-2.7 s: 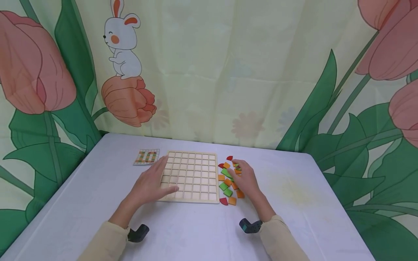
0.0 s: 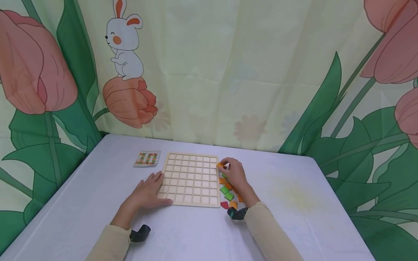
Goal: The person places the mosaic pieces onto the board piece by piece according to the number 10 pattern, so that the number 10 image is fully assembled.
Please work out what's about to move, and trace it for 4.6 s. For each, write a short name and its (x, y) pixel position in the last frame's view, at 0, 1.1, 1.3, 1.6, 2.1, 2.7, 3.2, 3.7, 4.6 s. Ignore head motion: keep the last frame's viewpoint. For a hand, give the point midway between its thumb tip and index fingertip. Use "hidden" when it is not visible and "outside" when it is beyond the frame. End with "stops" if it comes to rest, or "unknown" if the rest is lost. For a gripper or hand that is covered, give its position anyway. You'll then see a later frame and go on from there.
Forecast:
orange square mosaic tile: (220, 166) (200, 165) (196, 165) (190, 165) (182, 165) (171, 163) stops
right hand: (221, 166) (201, 166) (198, 166) (192, 167) (184, 167) (173, 165) (172, 164) (184, 163) (207, 167)

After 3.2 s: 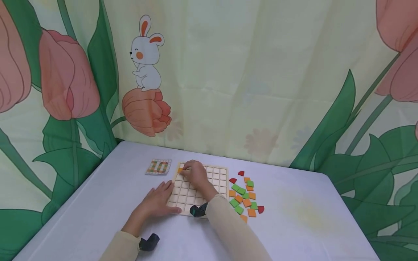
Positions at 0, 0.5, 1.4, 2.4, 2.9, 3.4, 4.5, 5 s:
green square mosaic tile: (242, 191) (242, 191) (242, 191) (242, 191) (241, 187) (223, 180) (189, 172) (185, 171)
right hand: (183, 172) (195, 172) (217, 177) (242, 190) (240, 187) (225, 182) (191, 174) (188, 172)

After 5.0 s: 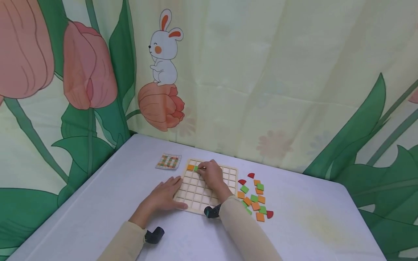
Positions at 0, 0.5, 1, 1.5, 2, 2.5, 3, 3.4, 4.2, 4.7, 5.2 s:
orange square mosaic tile: (241, 195) (241, 195) (241, 195) (241, 195) (241, 195) (241, 195) (241, 195) (240, 193) (236, 188) (218, 182) (202, 178)
right hand: (199, 170) (203, 171) (214, 174) (232, 180) (246, 189) (246, 190) (243, 192) (241, 195) (237, 190) (219, 185) (204, 180)

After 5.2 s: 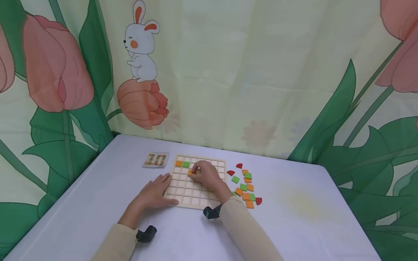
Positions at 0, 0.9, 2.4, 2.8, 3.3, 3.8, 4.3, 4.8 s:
green square mosaic tile: (235, 179) (235, 179) (235, 179) (235, 179) (235, 179) (234, 175) (218, 174) (201, 173)
right hand: (193, 175) (186, 173) (224, 176) (235, 180) (239, 181) (236, 178) (221, 177) (204, 177)

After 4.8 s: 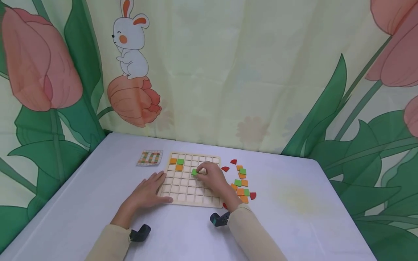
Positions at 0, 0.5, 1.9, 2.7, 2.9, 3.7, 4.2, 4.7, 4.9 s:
green square mosaic tile: (195, 172) (182, 174) (178, 174) stops
orange square mosaic tile: (234, 187) (234, 187) (234, 187) (234, 187) (234, 187) (234, 186) (218, 183) (192, 183) (185, 183)
right hand: (198, 175) (185, 177) (195, 176) (226, 184) (229, 186) (236, 189) (220, 186) (195, 186) (188, 186)

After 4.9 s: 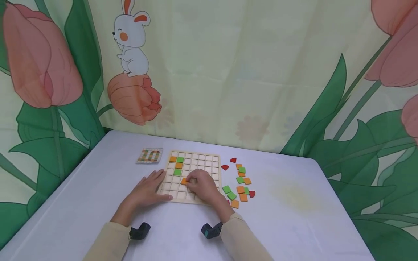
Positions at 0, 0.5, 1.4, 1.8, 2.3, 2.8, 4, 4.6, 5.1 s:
orange square mosaic tile: (184, 181) (175, 179) stops
orange square mosaic tile: (240, 189) (240, 189) (240, 189) (240, 189) (240, 189) (240, 189) (214, 187) (185, 184) (176, 185)
right hand: (187, 184) (178, 182) (196, 180) (214, 182) (240, 189) (243, 191) (215, 189) (186, 186) (178, 187)

